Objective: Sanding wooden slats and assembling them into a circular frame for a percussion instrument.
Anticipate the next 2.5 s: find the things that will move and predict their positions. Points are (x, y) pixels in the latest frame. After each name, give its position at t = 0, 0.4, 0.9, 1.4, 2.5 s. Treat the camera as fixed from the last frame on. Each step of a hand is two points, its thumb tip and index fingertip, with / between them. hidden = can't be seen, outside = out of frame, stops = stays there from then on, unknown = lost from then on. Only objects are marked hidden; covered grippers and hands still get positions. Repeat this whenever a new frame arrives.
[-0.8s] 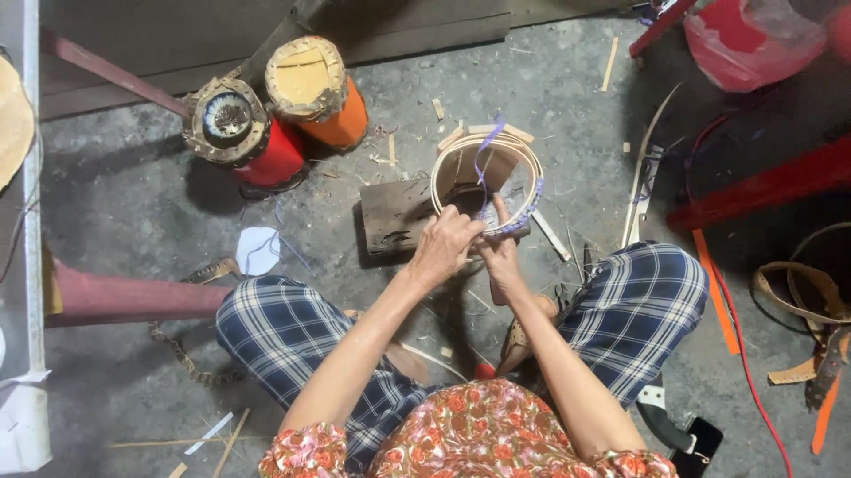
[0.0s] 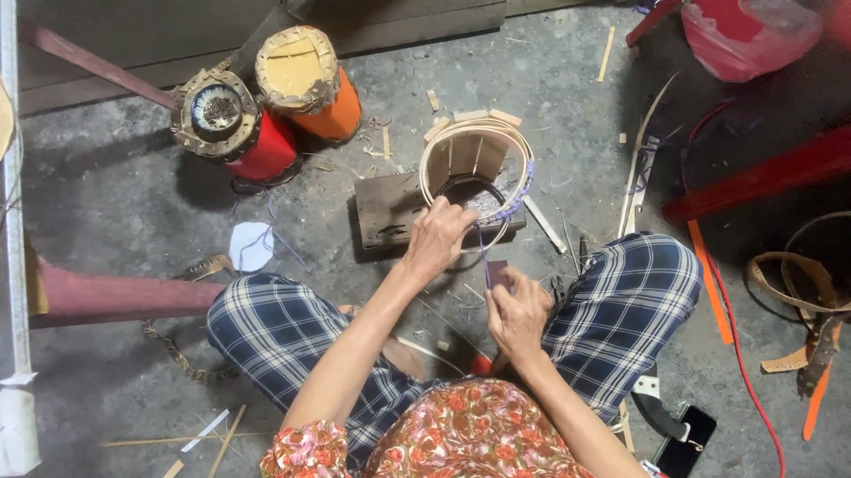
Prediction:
purple string: (484, 255) (486, 268) (485, 235) (466, 176) (486, 240)
right hand: (486, 288)/(496, 301) (485, 302)/(499, 327) (504, 186)/(518, 209) (494, 145)/(485, 160) (491, 248)/(481, 240)

